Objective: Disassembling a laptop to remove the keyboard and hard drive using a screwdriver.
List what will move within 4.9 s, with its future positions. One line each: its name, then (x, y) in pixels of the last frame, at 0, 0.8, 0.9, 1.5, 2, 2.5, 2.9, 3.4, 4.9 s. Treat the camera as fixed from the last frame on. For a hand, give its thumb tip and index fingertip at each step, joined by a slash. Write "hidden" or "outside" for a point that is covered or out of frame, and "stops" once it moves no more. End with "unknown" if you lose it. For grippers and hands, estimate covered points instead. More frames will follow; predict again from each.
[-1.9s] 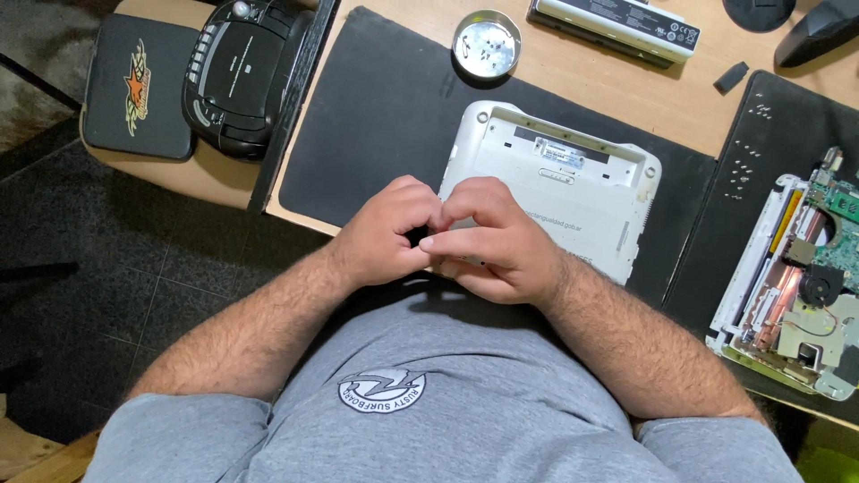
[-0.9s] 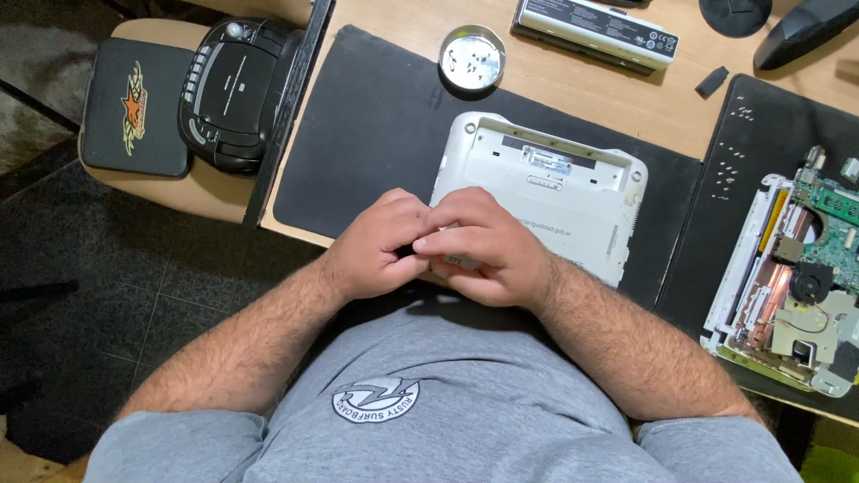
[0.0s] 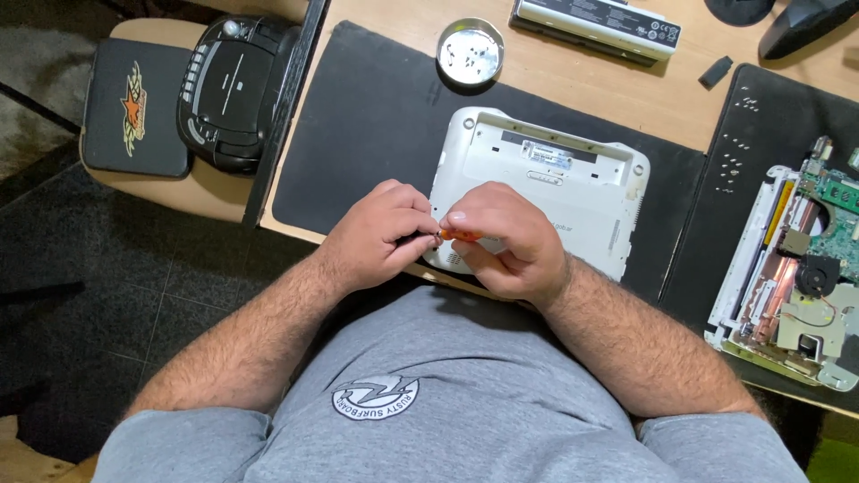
orange-handled screwdriver: (458, 235) (493, 212) (487, 211) (532, 214) (718, 253) (811, 282) (801, 272) (748, 263) (643, 181)
left hand: (437, 238)/(438, 237) (459, 48)/(474, 36) (457, 51)/(470, 34) (477, 120)/(482, 116) (479, 189)/(488, 156) (475, 186)/(481, 124) (476, 189)/(488, 156) (477, 194)/(488, 166) (481, 205)/(488, 149)
right hand: (451, 240)/(443, 221) (468, 229)/(463, 219) (467, 227)/(462, 217) (512, 232)/(519, 214) (707, 251)/(747, 239) (803, 291)/outside (798, 283)/(847, 285) (761, 264)/(760, 238) (612, 178)/(626, 173)

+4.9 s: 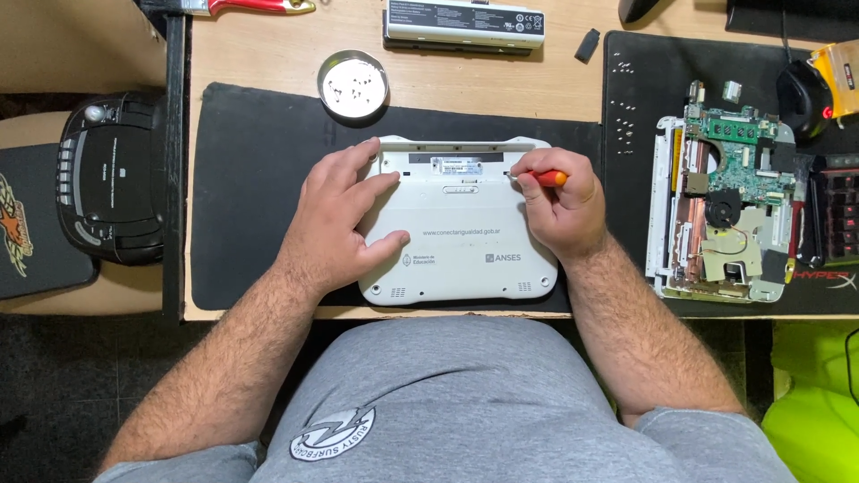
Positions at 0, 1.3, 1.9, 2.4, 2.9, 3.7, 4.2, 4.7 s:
white netbook laptop: (459, 221) (459, 221) (459, 221) (459, 221) (458, 218) (519, 197) (434, 200) (437, 233)
orange-handled screwdriver: (544, 178) (439, 175) (445, 179) (630, 211) (619, 236) (633, 246) stops
left hand: (406, 234)/(397, 177) (403, 233)/(391, 178) (405, 232)/(391, 179) (405, 233)/(390, 178) (453, 321)/(491, 207) (501, 319)/(528, 172) (498, 313)/(495, 235) (399, 348)/(321, 220)
right hand: (521, 175)/(531, 168) (421, 181)/(421, 173) (422, 179)/(425, 176) (590, 240)/(608, 208) (588, 249)/(606, 227) (540, 317)/(575, 263) (497, 327)/(525, 272) (509, 350)/(517, 284)

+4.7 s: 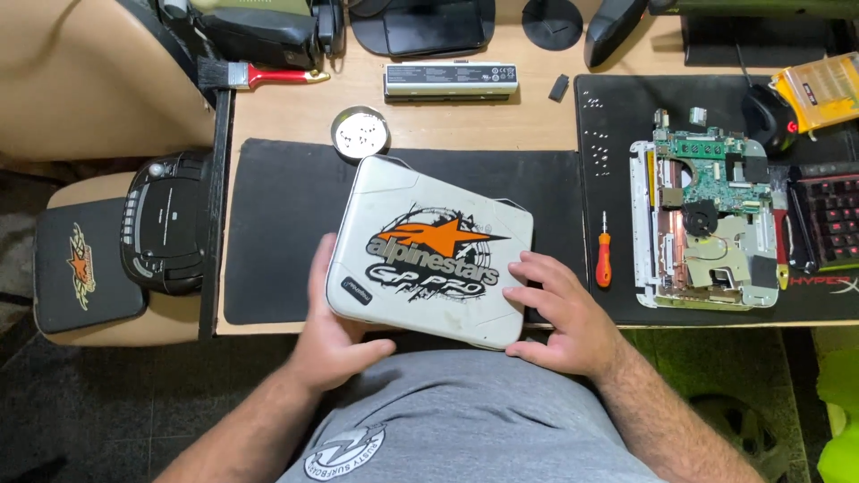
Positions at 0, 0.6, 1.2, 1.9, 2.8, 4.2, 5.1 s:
white netbook laptop: (432, 252) (457, 260) (458, 259) (459, 259) (473, 257) (460, 211) (460, 211)
left hand: (395, 349)/(328, 239) (382, 336)/(368, 258) (370, 327)/(371, 267) (385, 335)/(383, 262) (393, 284)/(386, 233) (411, 314)/(419, 230) (420, 292)/(426, 213)
right hand: (501, 355)/(502, 292) (528, 340)/(518, 295) (534, 338)/(533, 300) (536, 341)/(533, 276) (532, 324)/(586, 230) (515, 307)/(522, 257) (516, 297)/(526, 255)

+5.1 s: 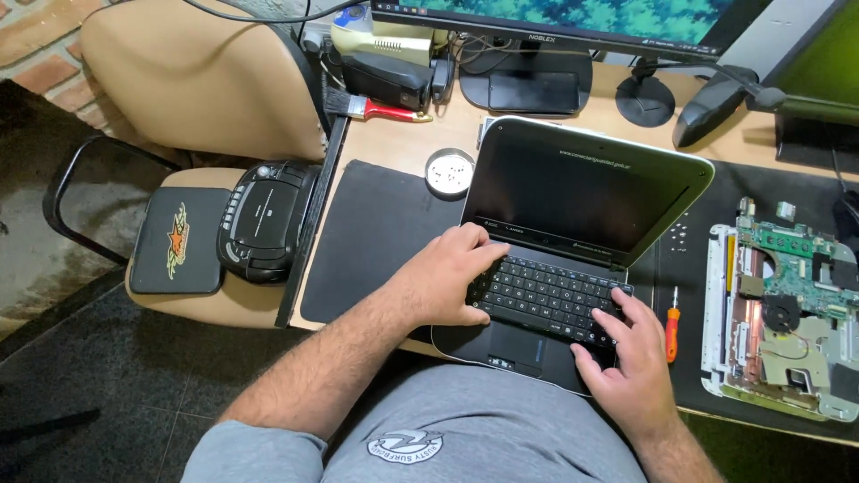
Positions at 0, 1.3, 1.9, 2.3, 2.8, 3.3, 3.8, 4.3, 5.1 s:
black laptop keyboard: (540, 297) (518, 276) (524, 276) (525, 277) (522, 281) (527, 279) (532, 283) (514, 307) (346, 178)
left hand: (485, 324)/(505, 251) (470, 294)/(444, 208) (512, 310)/(521, 284) (521, 322)/(537, 286) (469, 301)/(484, 276) (513, 326)/(535, 291) (512, 335)/(538, 294) (449, 284)/(466, 276) (315, 220)/(301, 208)
right hand: (577, 350)/(595, 310) (548, 341)/(580, 338) (555, 331)/(580, 309) (557, 329)/(582, 310) (558, 327)/(587, 311) (559, 328)/(586, 311) (563, 329)/(597, 316) (554, 338)/(578, 313) (557, 329)/(574, 298)

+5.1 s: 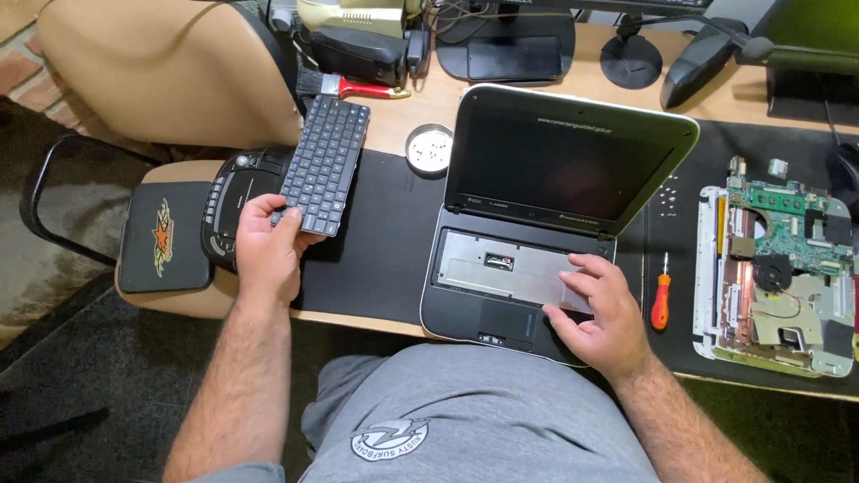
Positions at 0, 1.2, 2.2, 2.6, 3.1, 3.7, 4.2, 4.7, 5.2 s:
black laptop keyboard: (322, 165) (338, 160) (346, 166) stops
silver metal cover plate: (515, 271) (515, 271) (515, 271) (515, 271) (515, 271) (535, 270) (536, 274) (543, 280) (393, 204)
left hand: (294, 211)/(279, 199) (352, 219)/(317, 195) (483, 274)/(471, 234) (489, 285)/(489, 266) (498, 290)/(487, 261) (493, 299)/(490, 265) (498, 297)/(489, 266) (495, 308)/(495, 270) (365, 257)/(344, 229)
right hand: (547, 306)/(563, 273) (546, 302)/(549, 290) (541, 317)/(538, 285) (553, 312)/(555, 291) (556, 310)/(560, 289) (563, 307)/(568, 290) (567, 304)/(576, 286) (577, 312)/(590, 291) (570, 314)/(576, 300)

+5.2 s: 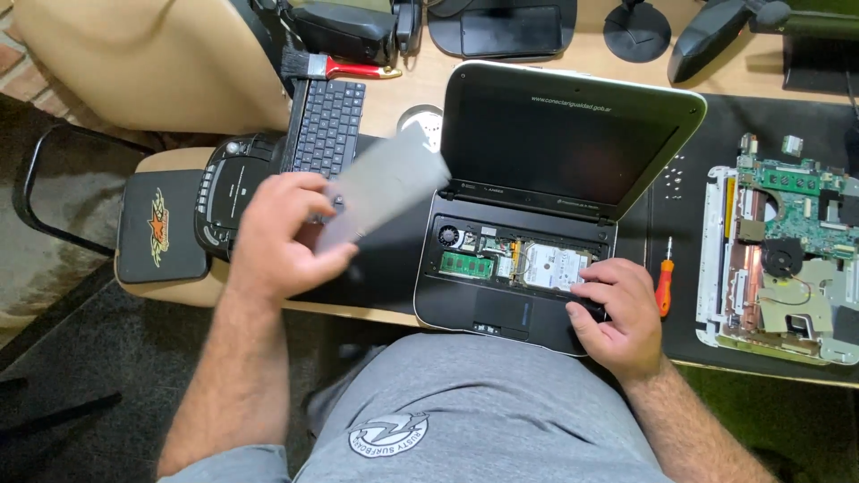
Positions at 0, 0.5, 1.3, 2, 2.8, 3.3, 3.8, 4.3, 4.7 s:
white netbook laptop: (526, 215) (526, 215) (526, 215) (531, 209) (537, 192) stops
orange-handled screwdriver: (664, 283) (664, 283) (664, 283) (664, 283) (664, 283) (664, 286) (682, 227) (645, 230) (639, 231)
silver metal cover plate: (378, 192) (330, 143) (322, 141) (318, 150) stops
left hand: (354, 247)/(330, 218) (342, 184)/(310, 176) (340, 170)/(310, 164) (447, 177)/(451, 168) (449, 167)/(449, 158) (447, 166)/(454, 149) (539, 255)/(555, 240) (531, 264)/(538, 245) (535, 261)/(541, 248)
right hand: (567, 302)/(573, 288) (565, 299)/(568, 293) (566, 297)/(569, 291) (560, 345)/(573, 312) (570, 329)/(583, 286) (644, 298)/(655, 272) (667, 219)/(707, 210) (638, 231)/(659, 217) (636, 232)/(652, 218)

